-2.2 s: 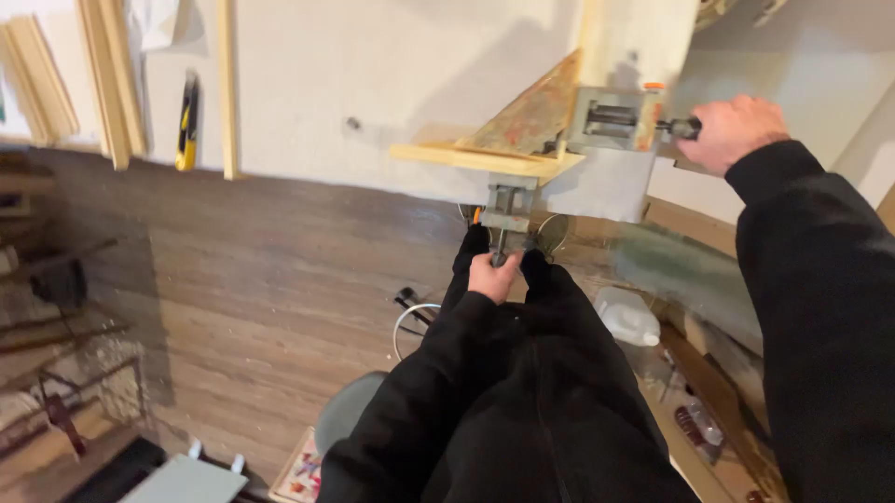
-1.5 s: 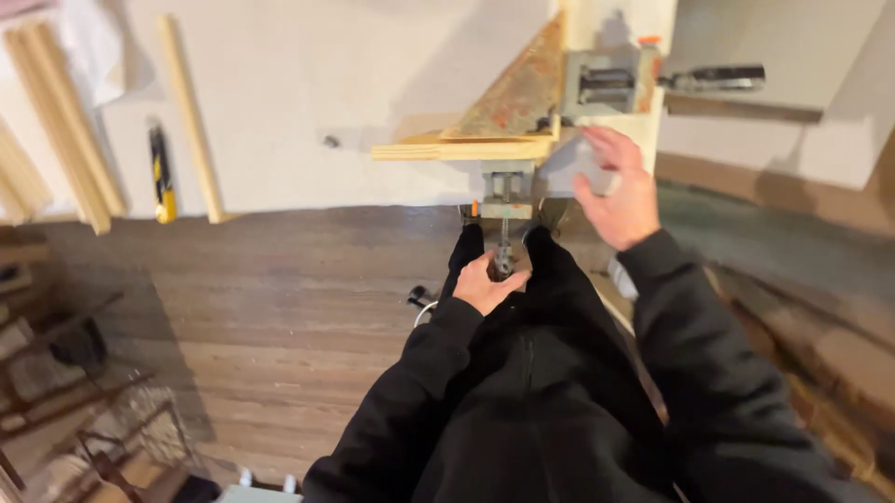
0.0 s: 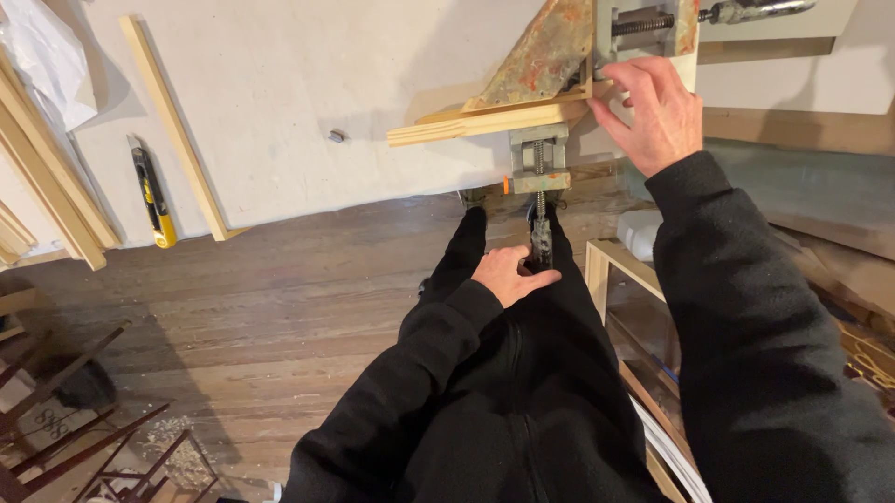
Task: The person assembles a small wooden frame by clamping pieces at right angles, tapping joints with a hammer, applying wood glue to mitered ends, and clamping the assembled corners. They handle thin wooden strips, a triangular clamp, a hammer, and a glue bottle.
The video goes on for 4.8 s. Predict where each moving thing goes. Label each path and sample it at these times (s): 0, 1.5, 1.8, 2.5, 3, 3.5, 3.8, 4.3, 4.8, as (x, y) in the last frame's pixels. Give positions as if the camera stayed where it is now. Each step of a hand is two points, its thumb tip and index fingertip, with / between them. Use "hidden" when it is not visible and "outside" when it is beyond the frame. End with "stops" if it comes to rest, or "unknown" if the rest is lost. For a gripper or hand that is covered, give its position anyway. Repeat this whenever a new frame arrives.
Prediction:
small stack of metal V-nails: (337, 136) (337, 136) (337, 136) (337, 136) (347, 184) (359, 244) (363, 306) (374, 336) (348, 353)
gray corner clamp with two screw handles: (559, 126) (582, 153) stops
left hand: (557, 278)/(525, 272) (182, 440)/(178, 328) (185, 466)/(185, 348) outside/(206, 382) (325, 196)/(327, 161) (342, 260)/(348, 242) (347, 324)/(347, 301) (352, 350)/(367, 338) (326, 372)/(336, 356)
right hand: (596, 100)/(614, 69) outside/(253, 403) (306, 481)/(256, 383) (252, 414)/(254, 350) (393, 338)/(408, 337) (350, 273)/(336, 249) (346, 320)/(334, 310) (352, 366)/(341, 362) (375, 348)/(370, 348)

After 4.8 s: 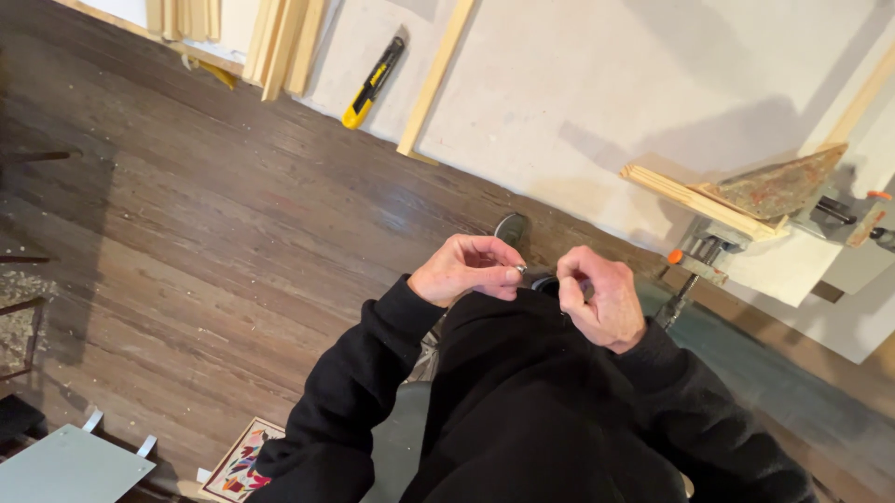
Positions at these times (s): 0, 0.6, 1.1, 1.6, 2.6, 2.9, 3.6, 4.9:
small stack of metal V-nails: (520, 270) (529, 283) (546, 293) (528, 278) hidden hidden hidden (582, 132)
left hand: (508, 272)/(518, 265) (516, 285)/(525, 280) (532, 294)/(542, 289) (512, 277)/(524, 269) (548, 289)/(562, 285) (557, 290)/(572, 288) (584, 234)/(590, 225) (803, 230)/(810, 224)
right hand: (561, 276)/(564, 273) (535, 290)/(538, 280) (554, 292)/(559, 288) (541, 304)/(543, 292) (565, 297)/(563, 278) (580, 301)/(578, 282) (669, 273)/(670, 270) (811, 233)/(811, 226)

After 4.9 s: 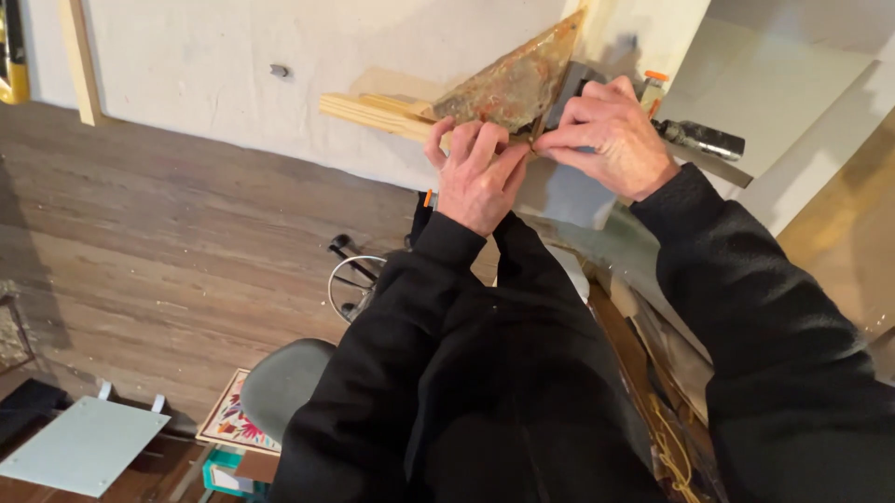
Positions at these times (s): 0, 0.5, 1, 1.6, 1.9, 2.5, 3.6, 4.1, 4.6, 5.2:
wooden-handled hammer: hidden hidden hidden (606, 232) (577, 230) (589, 226) (614, 255) (580, 228) (586, 233) (573, 226)
left hand: (523, 158)/(523, 150) (528, 154)/(527, 149) (521, 152)/(518, 147) (522, 153)/(518, 151) (518, 152)/(515, 152) (523, 153)/(518, 149) (523, 170)/(541, 83) stops

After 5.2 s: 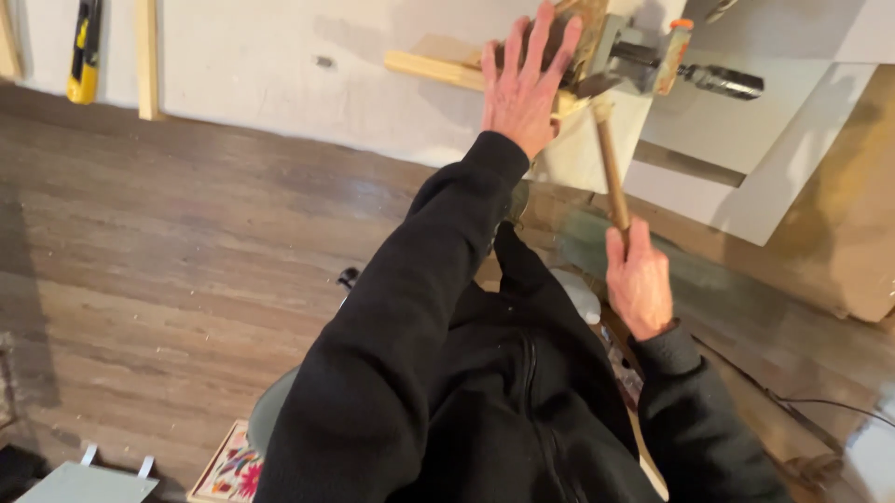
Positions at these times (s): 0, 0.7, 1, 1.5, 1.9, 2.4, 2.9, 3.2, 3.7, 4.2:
wooden-handled hammer: (610, 156) (612, 152) (607, 155) (667, 134) outside hidden hidden hidden hidden hidden
gray corner clamp with two screw handles: (601, 53) (601, 53) (601, 53) (601, 53) (601, 53) (578, 65) (579, 72) (589, 60) stops
left hand: (553, 118)/(570, 16) (550, 119)/(570, 14) (551, 118)/(570, 12) (550, 116)/(570, 12) (542, 135)/(549, 30) (514, 207)/(481, 198) (514, 200)/(508, 215) (526, 206)/(510, 227) (496, 231)/(493, 227) (497, 232)/(511, 241)
right hand: (620, 227)/(630, 210) (620, 229)/(631, 216) (623, 229)/(632, 212) (663, 211)/(661, 194) outside outside (673, 89)/(691, 81) (690, 70)/(710, 64) (728, 62)/(711, 96) (719, 91)/(729, 83)

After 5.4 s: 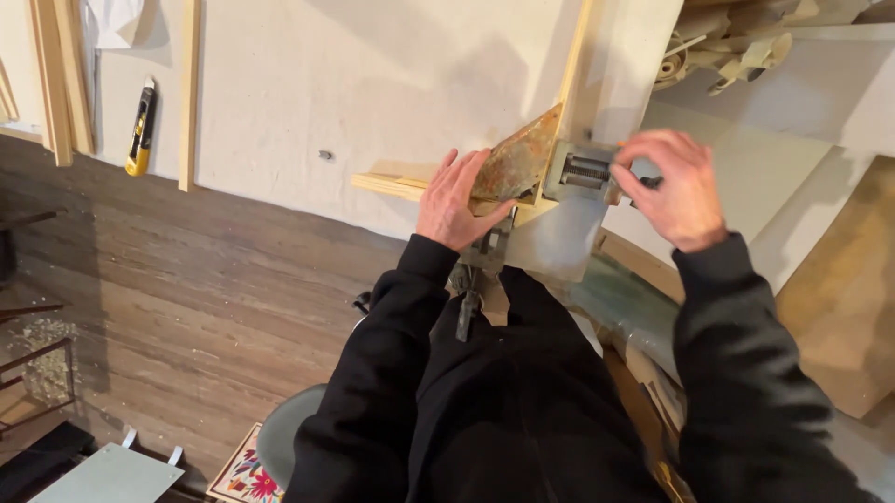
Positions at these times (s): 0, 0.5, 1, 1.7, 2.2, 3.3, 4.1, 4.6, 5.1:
rusty triangular metal plate: (517, 161) (440, 115) (431, 126) stops
L-shaped wooden frame corner: (571, 70) (571, 70) (571, 70) (571, 70) (560, 112) (163, 321) (54, 329) (56, 323) (160, 180)
gray corner clamp with two screw handles: (551, 182) (551, 182) (517, 178) (551, 177) stops
left hand: (510, 200)/(483, 145) (439, 179)/(395, 147) (479, 314)/(458, 303) (474, 249)/(443, 227) (485, 226)/(462, 182) outside outside outside (140, 275)/(113, 262)
right hand: (616, 168)/(627, 161) (654, 128)/(667, 121) (690, 178)/(677, 209) (582, 142)/(610, 124) (554, 111)/(574, 95) (90, 404)/(95, 364) outside outside (182, 477)/(210, 340)

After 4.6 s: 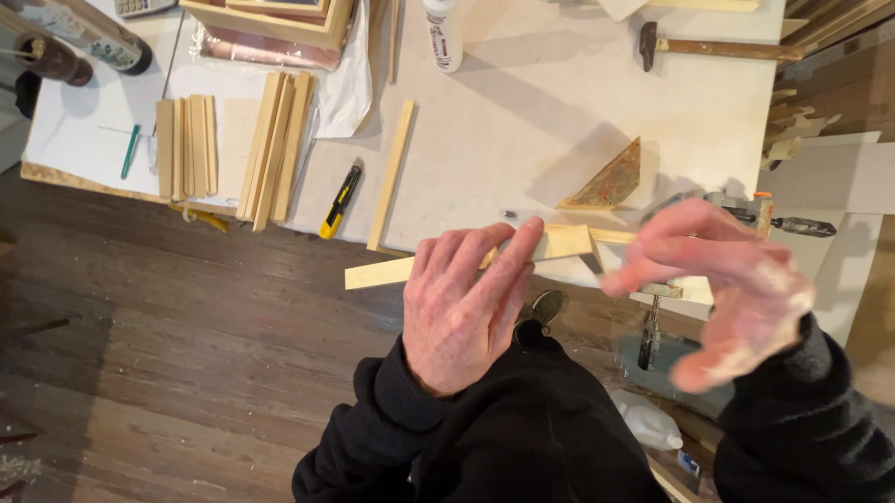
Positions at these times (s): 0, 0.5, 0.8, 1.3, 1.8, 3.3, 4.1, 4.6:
yellow and black utility knife: (340, 201) (340, 201) (340, 201) (340, 201) (340, 201) (314, 177) (703, 290) (757, 258)
L-shaped wooden frame corner: (545, 245) (420, 211) (420, 200) (402, 177) stops
left hand: (526, 271)/(531, 216) (382, 294)/(365, 281) (400, 280)/(384, 273) (404, 277)/(387, 276) (440, 266)/(438, 250) (310, 201)/(301, 183) (690, 308)/(677, 303) (673, 249)/(693, 223)
right hand: (648, 373)/(645, 239) (660, 349)/(602, 276) (596, 334)/(561, 294) (571, 267)/(510, 272) (567, 300)/(559, 291) (643, 321)/(633, 326) (722, 293)/(738, 266) (728, 246)/(736, 233)

